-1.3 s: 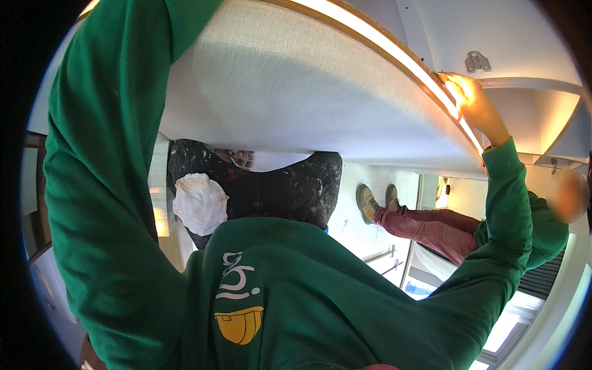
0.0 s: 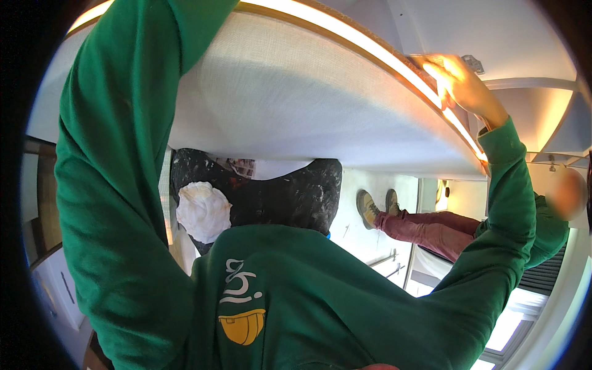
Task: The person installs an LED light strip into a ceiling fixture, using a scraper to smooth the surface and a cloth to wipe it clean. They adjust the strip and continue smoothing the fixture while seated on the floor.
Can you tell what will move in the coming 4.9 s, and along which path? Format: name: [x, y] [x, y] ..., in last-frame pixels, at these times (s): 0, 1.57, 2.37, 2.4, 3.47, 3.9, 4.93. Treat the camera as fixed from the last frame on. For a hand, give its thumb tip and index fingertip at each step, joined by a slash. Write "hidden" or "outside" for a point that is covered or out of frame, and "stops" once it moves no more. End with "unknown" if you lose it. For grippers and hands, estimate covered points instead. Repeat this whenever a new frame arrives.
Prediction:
small flat dark scraper: [419, 61] [430, 74] [437, 37] [452, 39] [394, 191] [408, 203] [413, 47]
left hand: outside outside outside outside [423, 145]/[421, 83] [431, 188]/[455, 162] [420, 59]/[411, 53]
right hand: [439, 79]/[429, 70] [434, 81]/[426, 74] [443, 62]/[430, 51] [461, 69]/[448, 51] [397, 197]/[392, 186] [410, 207]/[406, 196] [503, 56]/[512, 56]

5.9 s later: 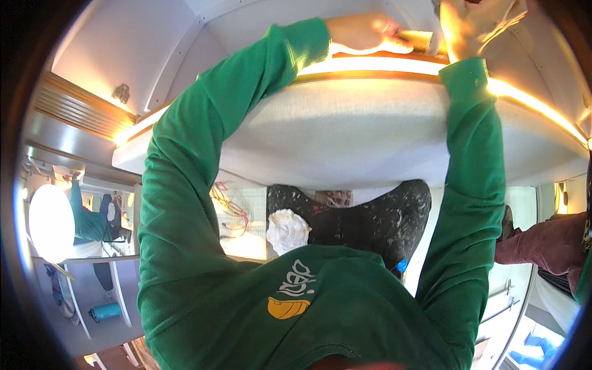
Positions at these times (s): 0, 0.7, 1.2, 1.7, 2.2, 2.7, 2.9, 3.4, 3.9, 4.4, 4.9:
small flat dark scraper: [413, 41] [409, 45] [379, 40] [347, 39] [375, 42] [388, 43] [372, 40] [331, 41] [207, 75] [266, 59] [405, 43]
left hand: [413, 53]/[414, 50] [401, 52]/[403, 54] [382, 48]/[389, 47] [355, 46]/[360, 42] [380, 50]/[382, 46] [392, 46]/[390, 47] [369, 44]/[363, 42] [341, 42]/[342, 41] [213, 74]/[220, 70] [264, 67]/[273, 60] [401, 49]/[400, 47]

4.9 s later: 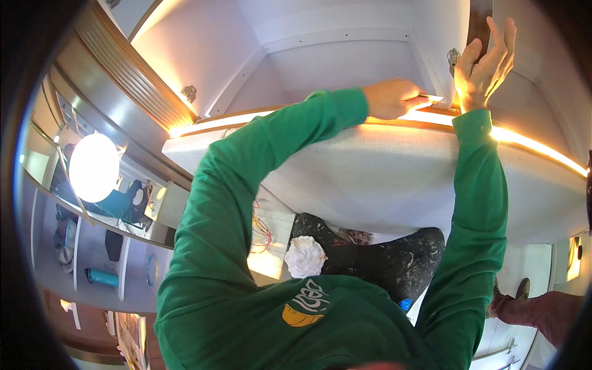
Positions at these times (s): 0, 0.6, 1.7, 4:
small flat dark scraper: [428, 98] [438, 102] [411, 96] [273, 99]
left hand: [424, 104]/[425, 102] [436, 107]/[431, 106] [416, 99]/[424, 96] [278, 100]/[285, 95]
right hand: [478, 38]/[488, 18] [486, 43]/[490, 21] [489, 47]/[491, 23] [485, 41]/[489, 24]

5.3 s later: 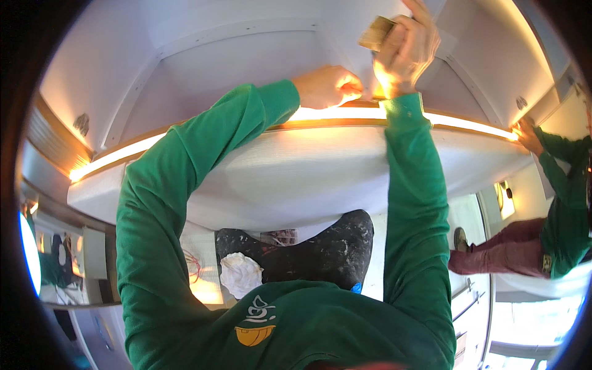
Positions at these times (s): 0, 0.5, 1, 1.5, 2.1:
small flat dark scraper: [378, 34] [347, 22] [341, 19] [346, 21] [369, 41]
left hand: [357, 92]/[356, 94] [343, 86]/[339, 88] [338, 86]/[334, 91] [349, 89]/[347, 94] [368, 94]/[361, 97]
right hand: [404, 20]/[399, 25] [352, 16]/[359, 18] [347, 11]/[353, 14] [351, 11]/[359, 14] [408, 18]/[401, 18]

